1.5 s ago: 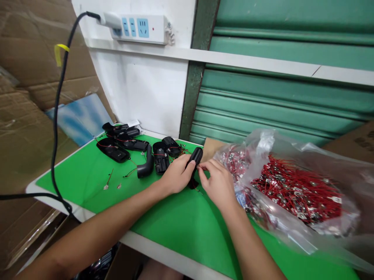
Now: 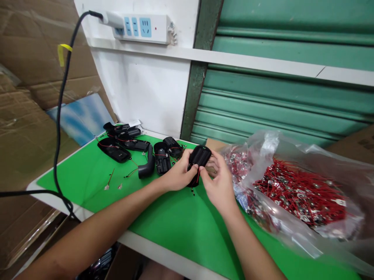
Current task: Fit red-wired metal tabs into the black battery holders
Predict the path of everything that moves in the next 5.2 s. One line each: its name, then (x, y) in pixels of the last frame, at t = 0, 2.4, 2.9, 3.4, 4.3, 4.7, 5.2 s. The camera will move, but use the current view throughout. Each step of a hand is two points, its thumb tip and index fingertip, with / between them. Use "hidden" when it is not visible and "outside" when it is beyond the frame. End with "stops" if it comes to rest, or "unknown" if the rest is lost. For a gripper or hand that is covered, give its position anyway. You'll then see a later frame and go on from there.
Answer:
black battery holder: (172, 147) (172, 147) (172, 147) (172, 147) (207, 147) (218, 160) (205, 166)
red-wired metal tab: hidden (196, 155) (199, 157) (193, 163) hidden hidden hidden
right hand: (200, 166)/(206, 151) (204, 158)/(200, 158) (204, 158)/(199, 158) (198, 163)/(192, 167) (217, 153)/(214, 149) (229, 149)/(216, 154) (228, 149)/(213, 157)

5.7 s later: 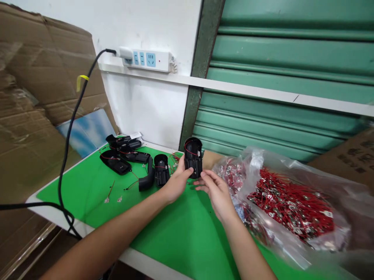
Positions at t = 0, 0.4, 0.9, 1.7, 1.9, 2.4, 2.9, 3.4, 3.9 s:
black battery holder: (193, 158) (196, 176) (199, 177) (200, 176) (199, 175) stops
red-wired metal tab: (199, 174) (202, 173) (206, 171) (208, 172) (207, 172) (203, 169) (202, 172) (200, 174) hidden
left hand: (195, 168)/(192, 153) (188, 158)/(200, 171) (197, 175)/(200, 171) (200, 177)/(200, 160) (200, 176)/(199, 159) (198, 175)/(204, 162) (197, 175)/(203, 164) (196, 175)/(202, 164) (195, 177)/(202, 162)
right hand: (199, 173)/(198, 173) (210, 171)/(210, 168) (206, 169)/(211, 174) (209, 172)/(210, 168) (206, 174)/(204, 172) (202, 178)/(204, 164) (203, 177)/(203, 167) (201, 177)/(202, 169) (200, 178)/(199, 171)

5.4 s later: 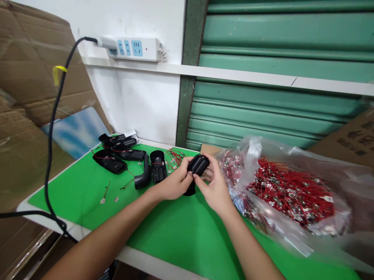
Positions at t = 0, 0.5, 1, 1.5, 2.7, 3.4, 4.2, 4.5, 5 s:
black battery holder: (196, 170) (196, 170) (196, 172) (178, 154) (182, 166) (190, 170) (187, 173) stops
red-wired metal tab: hidden hidden hidden (198, 164) (198, 170) (201, 166) (194, 171) stops
left hand: (194, 172)/(199, 161) (194, 171)/(198, 161) (192, 172)/(198, 161) (183, 152)/(178, 143) (184, 161)/(192, 164) (196, 164)/(195, 168) (188, 160)/(189, 170) (190, 160)/(191, 170) (189, 161)/(188, 171)
right hand: (194, 174)/(201, 154) (194, 174)/(201, 154) (195, 174)/(203, 153) (200, 173)/(199, 172) (202, 169)/(201, 171) (201, 163)/(202, 166) (196, 170)/(194, 171) stops

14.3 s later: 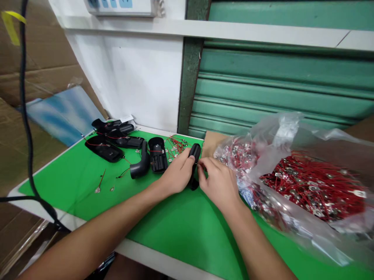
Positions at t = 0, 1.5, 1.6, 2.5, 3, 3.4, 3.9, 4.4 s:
black battery holder: (194, 166) (191, 162) (191, 163) (193, 166) (194, 164) (193, 174) (199, 188) (199, 188)
red-wired metal tab: (198, 163) (198, 161) (197, 161) (196, 162) (198, 160) (205, 158) (207, 158) (207, 161)
left hand: (193, 155)/(195, 161) (189, 151)/(193, 157) (189, 152)/(193, 158) (191, 155)/(195, 160) (189, 152)/(195, 155) (195, 163)/(200, 166) (197, 158)/(200, 163) (199, 162)/(201, 163)

